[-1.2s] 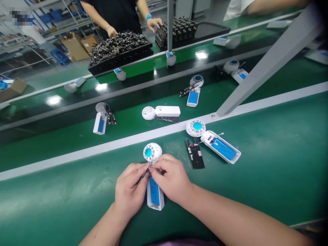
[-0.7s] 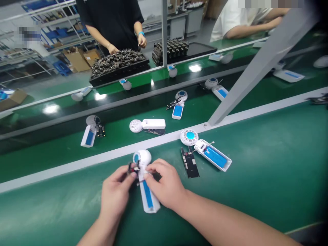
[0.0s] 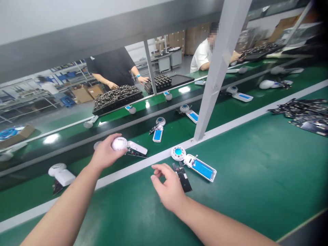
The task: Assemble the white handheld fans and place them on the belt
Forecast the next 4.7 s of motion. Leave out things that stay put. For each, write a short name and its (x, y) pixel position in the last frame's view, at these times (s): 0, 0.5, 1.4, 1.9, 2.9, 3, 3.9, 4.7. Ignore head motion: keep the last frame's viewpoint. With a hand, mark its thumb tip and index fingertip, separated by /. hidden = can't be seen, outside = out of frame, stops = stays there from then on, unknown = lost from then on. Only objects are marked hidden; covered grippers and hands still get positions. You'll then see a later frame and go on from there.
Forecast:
white handheld fan with blue battery: (129, 146) (148, 186) (149, 194) (150, 197) (130, 144) (88, 162) stops
white handheld fan with blue battery: (190, 113) (190, 113) (190, 113) (190, 113) (190, 113) (190, 113) (151, 182) (147, 187)
left hand: (126, 148)/(121, 135) (147, 166)/(143, 160) (146, 192)/(146, 187) (145, 200)/(149, 189) (133, 139)/(132, 134) (149, 137)/(147, 134) (150, 197)/(149, 195) (147, 183)/(142, 178)
right hand: (155, 176)/(151, 168) (155, 181)/(153, 178) (151, 189)/(149, 192) (153, 193)/(154, 198) (156, 176)/(152, 168) (158, 174)/(154, 166) (156, 172)/(154, 172) (154, 185)/(153, 189)

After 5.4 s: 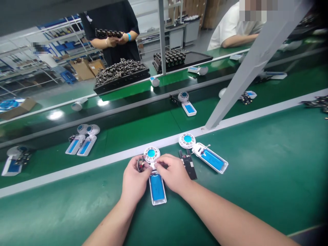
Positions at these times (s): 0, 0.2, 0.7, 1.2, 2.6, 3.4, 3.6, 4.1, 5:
white handheld fan with blue battery: (155, 176) (155, 176) (154, 175) (157, 178) (148, 178) (52, 157) stops
white handheld fan with blue battery: (187, 104) (187, 104) (187, 104) (187, 104) (187, 104) (142, 142) (153, 175) (158, 178) (150, 179)
left hand: (152, 166)/(146, 157) (153, 165)/(147, 155) (153, 168)/(147, 157) (150, 172)/(153, 165) (140, 166)/(144, 158) (146, 155)/(146, 157) (158, 202)/(163, 202) (154, 169)/(148, 150) (143, 184)/(135, 171)
right hand: (158, 164)/(154, 164) (158, 165)/(156, 168) (156, 169)/(155, 173) (157, 173)/(158, 176) (154, 170)/(152, 170) (161, 157)/(159, 154) (158, 161)/(160, 167) (158, 167)/(156, 168) (155, 176)/(153, 179)

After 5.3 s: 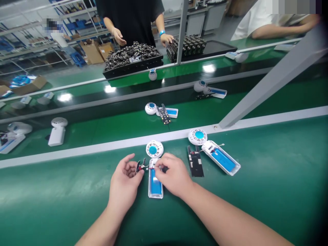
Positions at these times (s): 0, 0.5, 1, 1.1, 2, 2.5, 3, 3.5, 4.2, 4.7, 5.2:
white handheld fan with blue battery: (155, 169) (155, 176) (156, 178) (156, 178) (46, 135) stops
white handheld fan with blue battery: (210, 90) (210, 90) (210, 90) (210, 90) (210, 90) (165, 95) (150, 134) (159, 171) (158, 173) (165, 167) (165, 185)
left hand: (142, 168)/(136, 157) (148, 172)/(151, 168) (149, 177)/(153, 169) (148, 178)/(154, 170) (112, 114)/(106, 106) (167, 101)/(163, 101) (150, 132)/(148, 128) (156, 153)/(158, 151) (157, 153)/(158, 154) unknown
right hand: (159, 169)/(156, 171) (157, 171)/(157, 176) (157, 172)/(158, 179) (157, 172)/(157, 179) (155, 170)/(150, 166) (156, 166)/(151, 164) (169, 148)/(167, 143) (165, 153)/(161, 153) (163, 156)/(160, 156) (157, 155)/(160, 155) (159, 156)/(162, 158)

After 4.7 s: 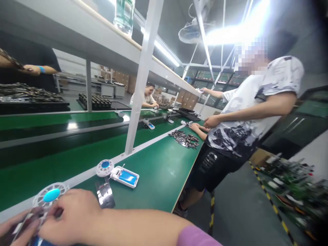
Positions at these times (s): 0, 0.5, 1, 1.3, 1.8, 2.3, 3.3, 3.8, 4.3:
white handheld fan with blue battery: (45, 220) (39, 241) outside outside outside (30, 238) outside stops
white handheld fan with blue battery: (118, 174) (118, 174) (118, 174) (118, 174) (118, 174) (118, 174) (118, 174) (117, 178) (76, 206)
right hand: (40, 229)/(49, 226) (45, 226)/(52, 226) (55, 219)/(53, 223) (56, 218)/(55, 223) (62, 218)/(68, 218) (58, 217)/(51, 225) (129, 159)/(126, 161) (121, 167)/(117, 167) (82, 187)/(80, 191)

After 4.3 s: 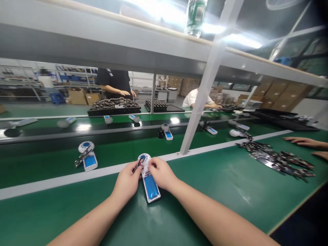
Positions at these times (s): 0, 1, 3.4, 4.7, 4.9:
white handheld fan with blue battery: (148, 178) (146, 183) (47, 160) stops
white handheld fan with blue battery: (167, 132) (167, 132) (142, 188) (142, 175) (144, 177)
left hand: (142, 165)/(144, 161) (142, 174)/(147, 170) (139, 181)/(134, 170) (139, 175)/(141, 167) (139, 178)/(143, 173)
right hand: (151, 166)/(149, 169) (149, 174)/(147, 179) (145, 176)/(146, 174) (145, 178)/(145, 182) (146, 180)/(147, 186)

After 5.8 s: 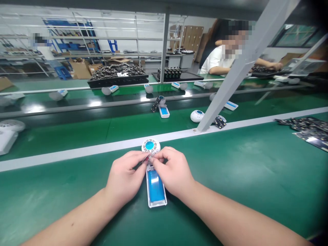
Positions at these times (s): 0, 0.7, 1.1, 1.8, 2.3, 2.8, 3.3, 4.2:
white handheld fan with blue battery: (154, 173) (157, 170) (75, 121) stops
white handheld fan with blue battery: (163, 107) (163, 107) (163, 107) (158, 156) (151, 158) (151, 156) (152, 164) (142, 167)
left hand: (147, 160)/(153, 156) (136, 148)/(138, 142) (141, 115)/(140, 111) (152, 177)/(153, 185) (134, 144)/(137, 128) (146, 151)/(148, 150) (146, 153)/(151, 152) (145, 153)/(150, 152)
right hand: (154, 159)/(154, 165) (153, 154)/(150, 152) (162, 151)/(153, 151) (157, 152)/(149, 148) (155, 154)/(149, 155) (152, 152)/(152, 155) (153, 155)/(154, 159) (150, 153)/(148, 155)

